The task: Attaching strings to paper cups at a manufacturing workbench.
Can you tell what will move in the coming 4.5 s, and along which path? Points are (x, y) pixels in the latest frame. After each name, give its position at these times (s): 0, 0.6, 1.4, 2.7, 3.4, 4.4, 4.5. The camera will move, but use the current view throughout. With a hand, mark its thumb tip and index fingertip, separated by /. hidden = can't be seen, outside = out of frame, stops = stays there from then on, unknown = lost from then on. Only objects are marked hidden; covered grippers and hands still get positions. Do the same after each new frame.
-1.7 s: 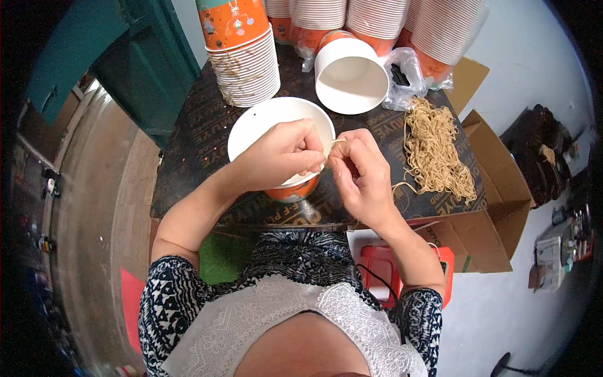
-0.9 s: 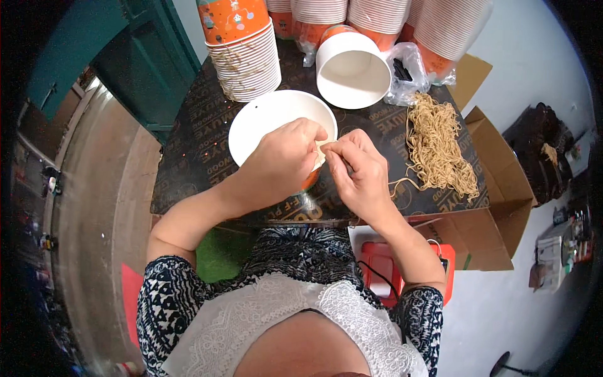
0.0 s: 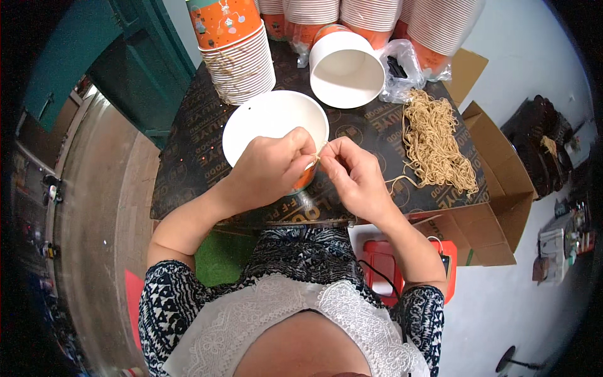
orange paper cup with white interior: (276, 139) (272, 135) (279, 140) (281, 140) (284, 138) (266, 147) (278, 140)
tan twine string: (317, 157) (313, 155) (313, 159) (319, 163) (330, 184) (327, 144) (342, 148)
left hand: (308, 156)/(304, 153) (296, 143)/(292, 147) (299, 156)/(300, 154) (310, 164)/(313, 158) (301, 163)/(298, 165) (299, 188)/(289, 186) (316, 177)/(309, 167)
right hand: (323, 161)/(327, 161) (319, 174)/(322, 165) (322, 167)/(321, 159) (324, 160)/(316, 161) (354, 197)/(354, 197) (409, 182)/(397, 196) (407, 169)/(393, 185)

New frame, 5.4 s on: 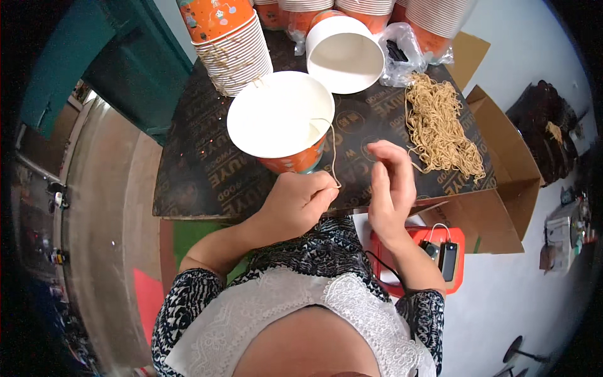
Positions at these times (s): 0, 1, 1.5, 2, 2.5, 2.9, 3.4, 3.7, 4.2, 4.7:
tan twine string: (334, 151) (336, 138) (332, 147) (333, 140) (334, 130) (337, 127) (335, 128) (333, 138) hidden hidden
left hand: (332, 193)/(331, 198) (274, 125)/(272, 124) (313, 172)/(309, 169) (290, 117)/(288, 120) (304, 146)/(312, 142) (305, 146)/(308, 149) (308, 136)/(308, 145) (318, 148)/(320, 147) (320, 146)/(316, 146) (318, 151)/(321, 146)
right hand: (375, 166)/(372, 154) (331, 169)/(337, 175) (324, 181)/(327, 174) (326, 163)/(329, 166) (320, 158)/(324, 159) (318, 158)/(323, 155) (328, 162)/(329, 159) (350, 143)/(338, 129) (344, 127)/(342, 119) (335, 154)/(337, 140)

